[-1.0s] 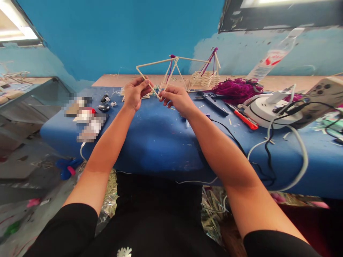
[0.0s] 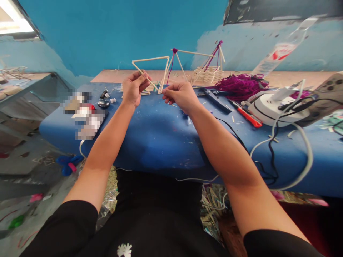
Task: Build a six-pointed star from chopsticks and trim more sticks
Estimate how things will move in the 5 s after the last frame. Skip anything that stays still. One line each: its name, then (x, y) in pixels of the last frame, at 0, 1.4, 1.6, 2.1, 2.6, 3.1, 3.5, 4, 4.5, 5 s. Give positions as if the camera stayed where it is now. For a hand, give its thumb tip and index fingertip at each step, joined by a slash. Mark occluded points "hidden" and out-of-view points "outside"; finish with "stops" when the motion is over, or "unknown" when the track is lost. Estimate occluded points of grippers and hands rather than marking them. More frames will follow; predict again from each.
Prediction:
right hand: (160, 90)/(163, 94) (161, 88)/(162, 88) (161, 87)/(162, 88) (160, 91)/(162, 91) (162, 89)/(164, 82) (160, 92)/(160, 92) (159, 95)/(157, 95) (160, 92)/(165, 85) (162, 83)/(166, 85) (169, 84)/(173, 82)

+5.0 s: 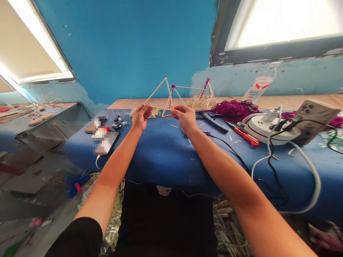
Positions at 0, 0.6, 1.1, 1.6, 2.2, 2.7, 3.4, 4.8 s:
chopstick triangle: (161, 98) (160, 100) (161, 98) (162, 98) (159, 109) (162, 108) (164, 103) (161, 137)
six-pointed chopstick star: (150, 114) (150, 114) (150, 114) (150, 114) (150, 114) (146, 117) (148, 120) (159, 139)
left hand: (149, 103)/(147, 104) (147, 102)/(146, 106) (149, 104)/(147, 106) (151, 105)/(149, 108) (149, 108)/(149, 109) (147, 110)/(146, 107) (150, 127)/(147, 109) (150, 142)/(152, 141)
right hand: (171, 111)/(173, 109) (169, 111)/(171, 110) (172, 109)/(175, 108) (174, 106)/(176, 107) (171, 108)/(174, 108) (175, 108)/(178, 106) (181, 102)/(182, 101) (170, 144)/(170, 142)

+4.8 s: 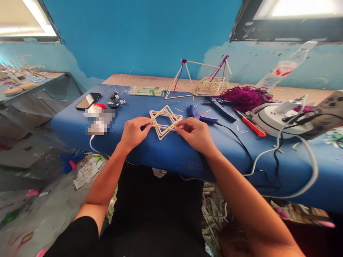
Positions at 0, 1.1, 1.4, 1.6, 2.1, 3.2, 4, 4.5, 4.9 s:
chopstick triangle: (165, 120) (163, 122) (163, 122) (163, 121) (163, 122) (163, 122) (163, 122) (163, 120) (165, 109)
six-pointed chopstick star: (166, 121) (163, 123) (163, 123) (164, 123) (164, 124) (163, 123) (162, 124) (163, 121) (165, 110)
left hand: (151, 125)/(153, 124) (149, 128)/(148, 123) (150, 127)/(148, 123) (149, 127)/(148, 123) (152, 129)/(149, 120) (149, 128)/(148, 134) (149, 129)/(147, 132) (148, 128)/(149, 131) (147, 123)/(149, 122)
right hand: (174, 128)/(174, 127) (176, 131)/(176, 126) (177, 130)/(175, 127) (177, 130)/(175, 127) (175, 132)/(175, 125) (176, 131)/(173, 135) (176, 130)/(175, 135) (177, 130)/(175, 133) (182, 126)/(176, 122)

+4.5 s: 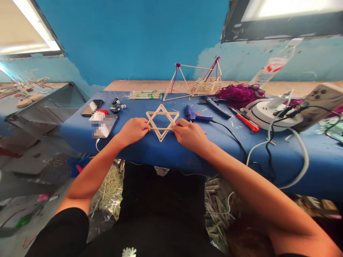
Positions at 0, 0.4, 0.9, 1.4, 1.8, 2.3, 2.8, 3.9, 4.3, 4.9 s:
chopstick triangle: (161, 121) (163, 111) (162, 112) (160, 125) (159, 125) (160, 125) (162, 123) (163, 127) (162, 126) (162, 124)
six-pointed chopstick star: (162, 122) (163, 111) (163, 113) (161, 127) (161, 128) (162, 127) (162, 121) stops
left hand: (148, 129)/(149, 132) (146, 124)/(148, 124) (148, 127)/(150, 128) unknown
right hand: (175, 130)/(173, 132) (178, 125)/(174, 122) (180, 127)/(176, 127) (176, 132)/(173, 136) (178, 132)/(169, 129) (177, 130)/(173, 128) (177, 132)/(171, 126) (183, 135)/(178, 130) (181, 136)/(177, 128) (178, 135)/(174, 130)

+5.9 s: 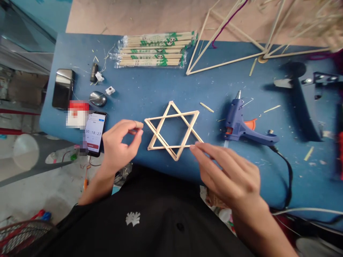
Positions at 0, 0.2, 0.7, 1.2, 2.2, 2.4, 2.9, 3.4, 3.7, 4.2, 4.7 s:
chopstick triangle: (173, 131) (173, 131) (206, 139) (195, 133) (175, 125) stops
left hand: (142, 132)/(144, 128) (157, 152)/(154, 144) (150, 139)/(151, 134) (163, 147)/(159, 132) (170, 153)/(162, 128) (173, 159)/(164, 127) (175, 160)/(165, 125) (174, 160)/(166, 125) (173, 165)/(165, 125) (174, 163)/(181, 127) (175, 158)/(183, 120)
right hand: (200, 157)/(189, 149) (200, 148)/(183, 141) (226, 150)/(214, 145) (213, 126)/(202, 120) (186, 127)/(200, 105) (187, 125)/(198, 104) (186, 125)/(193, 105) (185, 125)/(194, 104) (207, 127)/(210, 105) (247, 127)/(251, 116) (246, 133)/(244, 118)

